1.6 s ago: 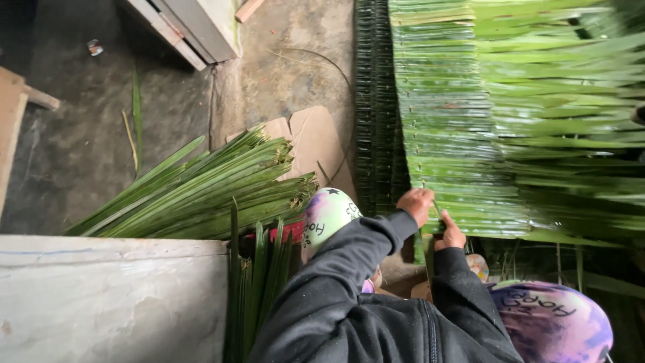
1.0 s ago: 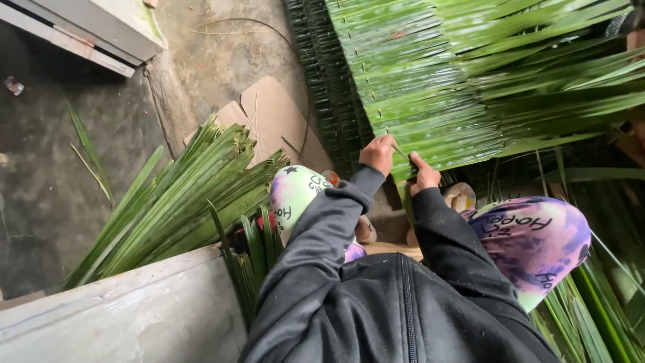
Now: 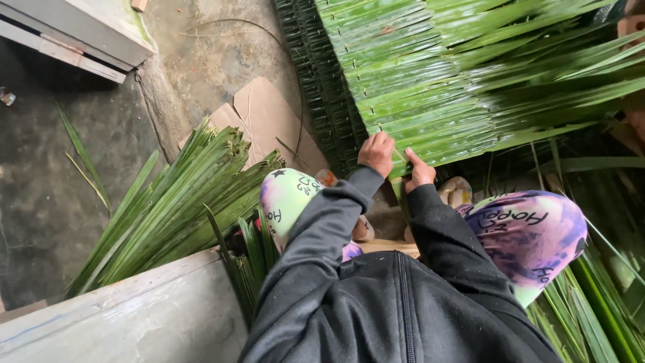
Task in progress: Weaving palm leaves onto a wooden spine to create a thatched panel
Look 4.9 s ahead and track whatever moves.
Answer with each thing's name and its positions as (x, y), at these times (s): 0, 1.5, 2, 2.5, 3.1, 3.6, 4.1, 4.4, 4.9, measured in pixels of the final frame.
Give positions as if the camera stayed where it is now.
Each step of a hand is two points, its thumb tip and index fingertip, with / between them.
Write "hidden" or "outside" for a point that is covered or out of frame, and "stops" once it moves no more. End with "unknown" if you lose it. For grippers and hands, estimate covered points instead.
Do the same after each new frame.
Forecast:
thin stitching strip: (400, 154) hidden hidden hidden hidden hidden hidden hidden (405, 167)
left hand: (393, 147)/(391, 145) (373, 174)/(378, 168) (385, 186)/(388, 174) (394, 187)/(393, 172) (389, 176)/(397, 173) (390, 171)/(389, 160) (395, 144)/(394, 146) (400, 160)/(398, 158) (423, 167)/(414, 148)

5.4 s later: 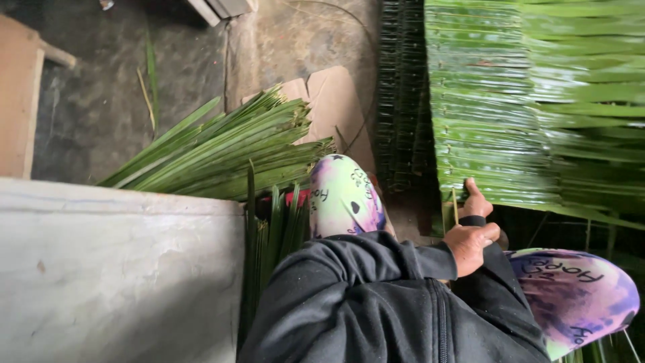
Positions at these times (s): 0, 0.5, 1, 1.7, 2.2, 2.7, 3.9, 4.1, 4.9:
thatched palm leaf panel on a spine: (509, 106) (475, 125) (441, 139) (450, 103) (454, 93) (462, 84) (424, 105) stops
thin stitching strip: (456, 210) (448, 214) (489, 179) stops
long green palm leaf: (250, 227) (250, 227) (247, 210) (254, 217) (255, 218) (258, 226) (268, 192) (353, 181) (407, 240)
left hand: (490, 239)/(489, 245) (480, 249)/(489, 243) (250, 229)/(250, 227) (265, 231)/(249, 235) (262, 232)/(249, 231) (263, 245)/(256, 239) (263, 211)/(258, 201) (320, 224)/(319, 212) (291, 229)/(285, 226)
right hand: (485, 174)/(481, 183) (481, 175)/(475, 178) (484, 176)/(478, 175) (496, 185)/(486, 197) (501, 182)/(495, 189) (503, 182)/(496, 186) (538, 193)/(562, 196) (471, 193)/(482, 165) (449, 223)/(441, 210)

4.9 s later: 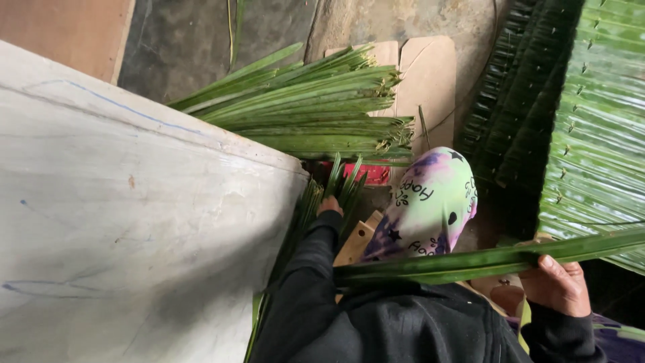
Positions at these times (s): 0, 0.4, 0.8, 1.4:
long green palm leaf: (334, 182) (342, 186) (356, 159) (458, 198)
left hand: (339, 208)/(333, 204) (335, 200)/(330, 192) (353, 166)/(346, 160) (432, 212)/(444, 201)
right hand: (545, 262)/(540, 245) (543, 257)/(538, 238) (538, 247)/(533, 234) (540, 249)/(533, 237)

